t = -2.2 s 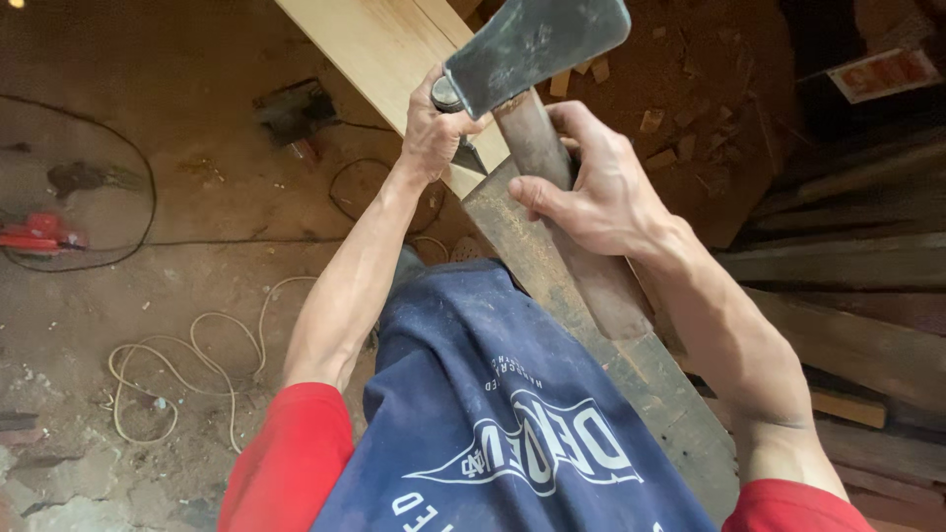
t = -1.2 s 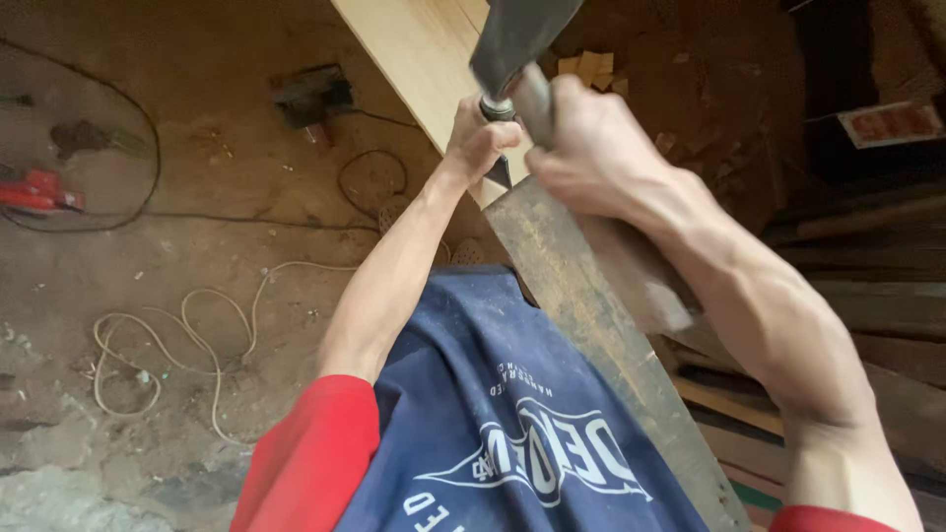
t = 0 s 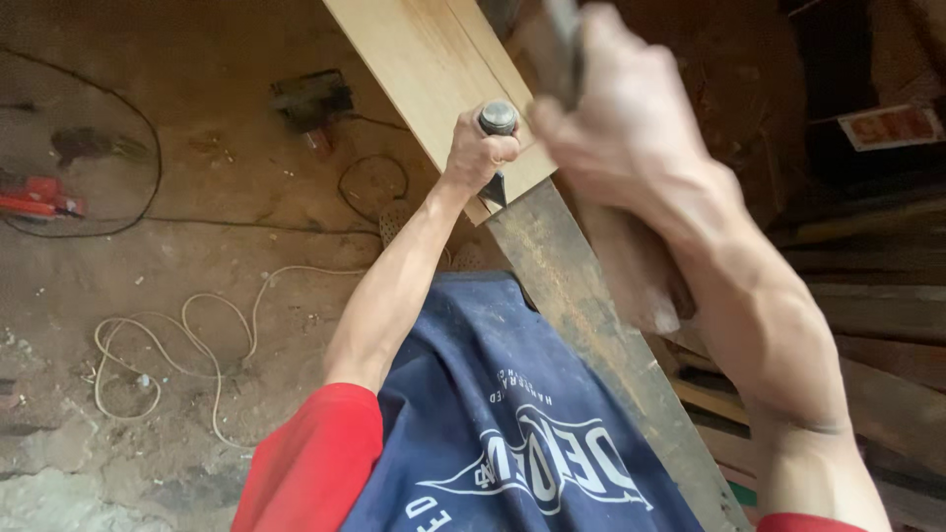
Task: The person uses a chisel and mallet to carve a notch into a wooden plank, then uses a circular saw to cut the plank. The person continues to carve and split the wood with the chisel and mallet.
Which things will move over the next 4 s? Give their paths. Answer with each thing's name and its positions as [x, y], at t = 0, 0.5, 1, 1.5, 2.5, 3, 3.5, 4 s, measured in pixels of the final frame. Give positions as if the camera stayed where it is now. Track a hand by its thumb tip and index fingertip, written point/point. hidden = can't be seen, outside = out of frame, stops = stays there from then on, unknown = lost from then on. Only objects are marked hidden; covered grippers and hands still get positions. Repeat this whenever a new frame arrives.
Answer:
hatchet with wooden handle: [579, 111] [574, 114] [546, 94] [545, 128] [543, 211] [553, 220] [694, 190] [659, 145]
wide metal chisel: [495, 152] [492, 167] [489, 162] [487, 158] [440, 175] [464, 189] [521, 177] [502, 175]
left hand: [506, 146]/[512, 134] [503, 160]/[508, 150] [504, 154]/[506, 142] [497, 143]/[498, 132] [474, 176]/[444, 170] [488, 182]/[479, 182] [541, 159]/[537, 157] [514, 156]/[518, 160]
right hand: [555, 100]/[578, 59] [548, 102]/[576, 51] [533, 109]/[565, 66] [536, 157]/[558, 120] [534, 230]/[549, 209] [538, 241]/[549, 226] [660, 207]/[681, 187] [622, 145]/[660, 114]

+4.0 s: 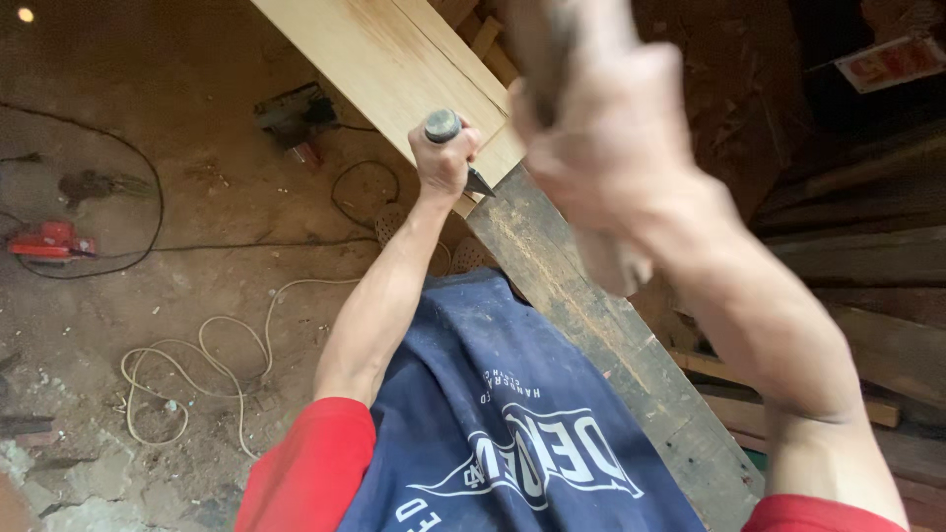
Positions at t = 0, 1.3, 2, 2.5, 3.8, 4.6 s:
hatchet with wooden handle: [562, 89] [476, 137] [562, 267] [558, 276] [548, 254] [548, 254]
wide metal chisel: [458, 155] [453, 163] [426, 140] [509, 217] [449, 137] [417, 130]
pale notched wooden plank: [384, 66] [384, 66] [384, 66] [384, 66] [350, 69] [343, 60]
left hand: [468, 134]/[471, 137] [459, 138]/[467, 133] [436, 119]/[430, 118] [561, 229]/[535, 217] [365, 149]/[365, 149] [393, 182]/[391, 192]
right hand: [534, 97]/[565, 58] [464, 158]/[486, 133] [551, 284]/[552, 271] [544, 252]/[544, 254] [427, 164]/[458, 128] [405, 160]/[420, 120]

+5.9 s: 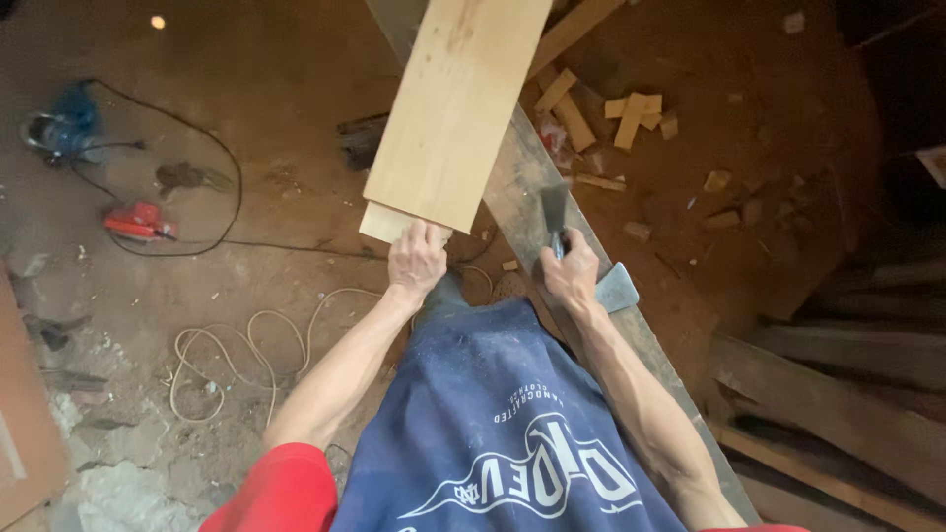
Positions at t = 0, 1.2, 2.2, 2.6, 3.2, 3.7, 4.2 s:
wide metal chisel: [556, 229] [533, 212] [545, 211] stops
pale notched wooden plank: [458, 103] [489, 67] [441, 138] [419, 145] [328, 193] [294, 199] [234, 91]
left hand: [436, 243]/[430, 228] [403, 169]/[394, 184] [403, 271]/[396, 286] [392, 280]/[394, 294] [272, 257]/[283, 278] [207, 232]/[226, 257] [116, 73]/[139, 89]
right hand: [549, 245]/[562, 229] [501, 225]/[521, 204] [476, 260]/[496, 257] [447, 268]/[482, 248] [270, 224]/[313, 220] [207, 196]/[250, 203] [96, 17]/[141, 22]

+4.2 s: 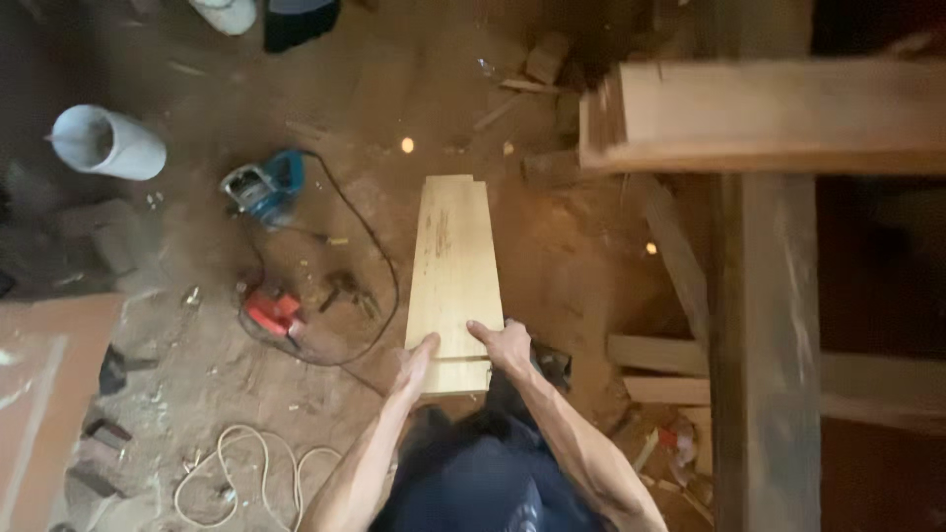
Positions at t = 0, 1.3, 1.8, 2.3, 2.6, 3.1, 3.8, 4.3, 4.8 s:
pale notched wooden plank: [454, 278] [430, 152] stops
reddish-brown wooden plank: [791, 103] [791, 103] [789, 116] [763, 208] [702, 325] [634, 426] [717, 397] [692, 391] [692, 391]
left hand: [434, 338]/[430, 334] [467, 200]/[453, 189] [643, 154]/[682, 74] [634, 340]/[649, 273] [589, 368]/[641, 355] [643, 517]/outside outside [681, 508]/[717, 515] [518, 391]/[527, 375]
right hand: [471, 321]/[493, 320] [525, 266]/[519, 271] [661, 198]/[649, 201] [708, 260]/[728, 280] [634, 421]/[667, 426] outside outside outside [523, 393]/[530, 390]

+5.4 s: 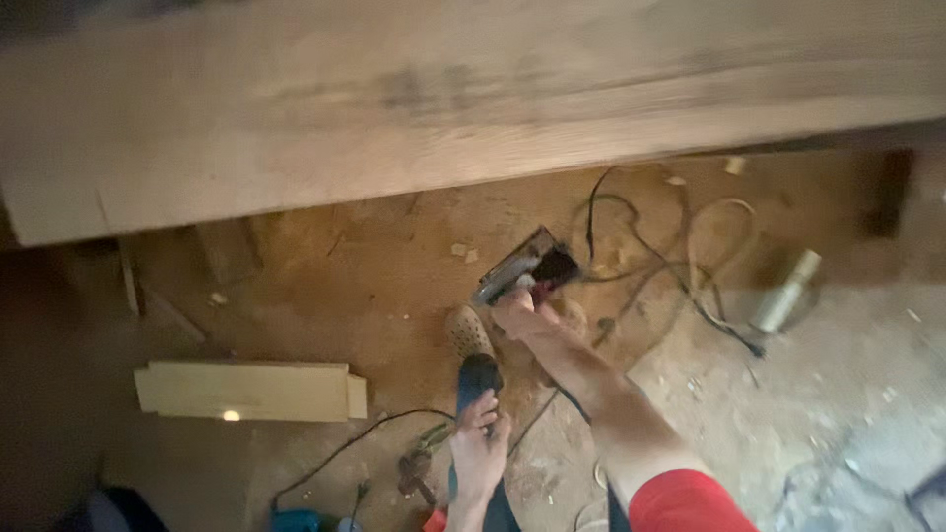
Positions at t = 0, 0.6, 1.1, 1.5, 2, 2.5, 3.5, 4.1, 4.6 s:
reddish-brown wooden plank: [443, 111] [443, 111] [463, 78] [458, 90] [438, 90] [444, 93] [448, 111] [430, 139] [433, 142]
red and grey circular saw: [529, 273] outside outside outside outside outside outside outside outside
left hand: [502, 423]/[487, 395] [689, 341]/[715, 299] [746, 154]/outside [742, 83]/outside [731, 80]/outside [755, 95]/outside [754, 113]/outside [751, 114]/outside [745, 128]/outside
right hand: [508, 335]/[506, 307] outside unknown

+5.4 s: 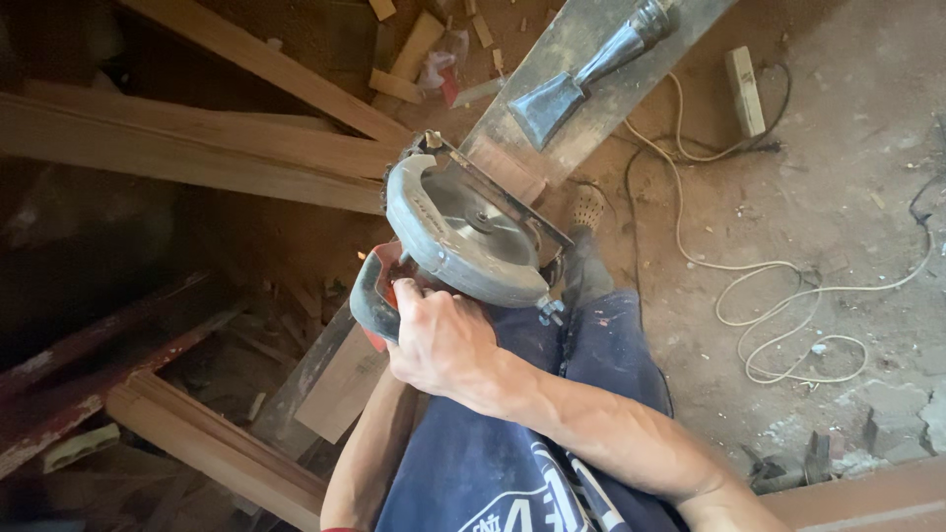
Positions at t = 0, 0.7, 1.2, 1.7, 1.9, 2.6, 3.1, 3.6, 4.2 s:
reddish-brown wooden plank: [411, 288] [411, 290] [406, 307] [386, 328] [372, 350] [386, 319] [408, 297] [409, 286] [408, 288]
red and grey circular saw: [455, 239] [445, 230] [419, 228] [537, 327] [636, 348] [559, 358] [539, 322] [535, 315] [520, 306]
left hand: [451, 298]/[418, 253] [452, 302]/[420, 255] [449, 291]/[416, 244] [436, 319]/[413, 264] [416, 338]/[403, 285] [442, 293]/[377, 258] [459, 273]/[398, 240] [441, 265]/[397, 237] [437, 265]/[400, 239]
right hand: [390, 335]/[402, 290] [379, 324]/[389, 281] [340, 311]/[358, 268] [532, 395]/[545, 336] [623, 404]/[639, 367] [533, 417]/[541, 359] [479, 410]/[492, 367] [468, 403]/[480, 367] [460, 394]/[471, 357]

